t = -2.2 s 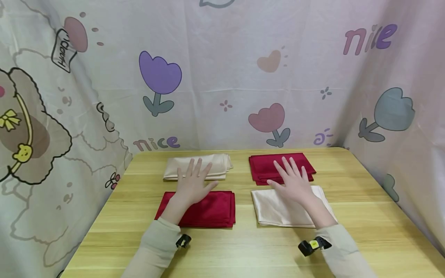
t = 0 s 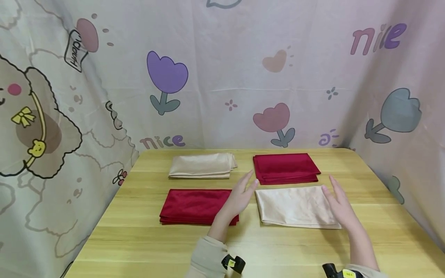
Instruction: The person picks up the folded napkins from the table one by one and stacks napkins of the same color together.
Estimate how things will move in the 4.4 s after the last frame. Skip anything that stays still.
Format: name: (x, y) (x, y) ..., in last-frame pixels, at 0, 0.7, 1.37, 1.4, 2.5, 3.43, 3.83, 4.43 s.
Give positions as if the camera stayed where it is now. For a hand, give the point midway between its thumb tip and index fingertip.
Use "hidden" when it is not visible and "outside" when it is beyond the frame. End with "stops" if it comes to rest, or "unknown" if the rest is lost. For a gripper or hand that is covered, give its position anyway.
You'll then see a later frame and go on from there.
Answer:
left hand: (253, 175) (243, 181) (243, 186) (243, 187) (251, 191) unknown
right hand: (326, 182) (342, 188) (347, 188) (347, 187) (349, 188) (344, 187) unknown

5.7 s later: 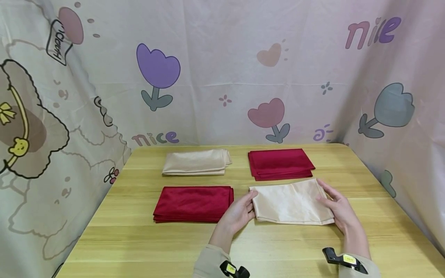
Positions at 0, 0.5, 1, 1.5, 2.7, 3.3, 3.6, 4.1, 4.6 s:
folded cream napkin: (291, 203) (291, 203) (290, 203) (290, 203) (289, 200) (289, 197) (288, 196) (284, 194) (280, 193)
left hand: (252, 193) (255, 194) (261, 199) (262, 200) (261, 200) (261, 197) (259, 196) (255, 194) (250, 193)
right hand: (315, 188) (309, 193) (307, 197) (307, 197) (310, 197) (310, 194) (310, 191) (307, 189) (303, 189)

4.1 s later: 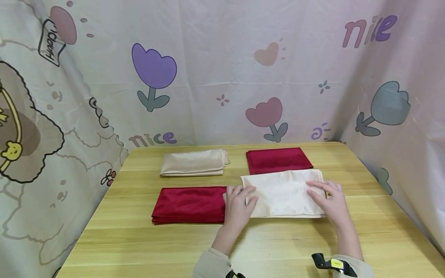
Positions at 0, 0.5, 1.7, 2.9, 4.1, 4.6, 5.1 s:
folded cream napkin: (283, 194) (279, 193) (264, 191) (249, 189) (233, 188) (228, 188) (224, 188)
left hand: (254, 195) (249, 194) (234, 190) (218, 188) (203, 188) (197, 188) (193, 188)
right hand: (306, 188) (302, 188) (286, 187) (271, 186) (256, 187) (250, 188) (246, 188)

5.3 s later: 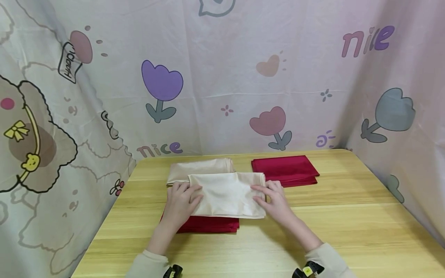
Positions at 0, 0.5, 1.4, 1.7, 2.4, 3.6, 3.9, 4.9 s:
folded cream napkin: (227, 195) (222, 193) (216, 191) (214, 191) (209, 183) (201, 172) (199, 169) (198, 163)
left hand: (197, 195) (192, 193) (186, 193) (185, 192) (181, 185) (173, 172) (171, 169) (170, 163)
right hand: (249, 195) (243, 193) (237, 190) (235, 190) (230, 183) (220, 171) (217, 169) (215, 162)

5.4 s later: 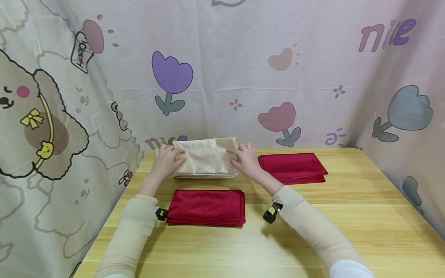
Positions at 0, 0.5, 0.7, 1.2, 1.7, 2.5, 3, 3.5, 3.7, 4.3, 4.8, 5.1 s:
left hand: (179, 156) (180, 155) (180, 156) (181, 156) (180, 157) (180, 159) (180, 160) (180, 161) (179, 161) (179, 163) (178, 166) (178, 168)

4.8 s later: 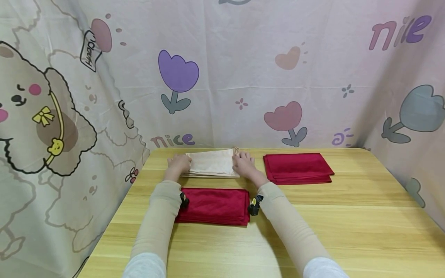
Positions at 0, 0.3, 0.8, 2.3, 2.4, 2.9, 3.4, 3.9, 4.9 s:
left hand: (184, 164) (183, 166) (188, 164) (180, 166) (180, 166) (179, 166) (180, 165) (178, 167) (178, 172)

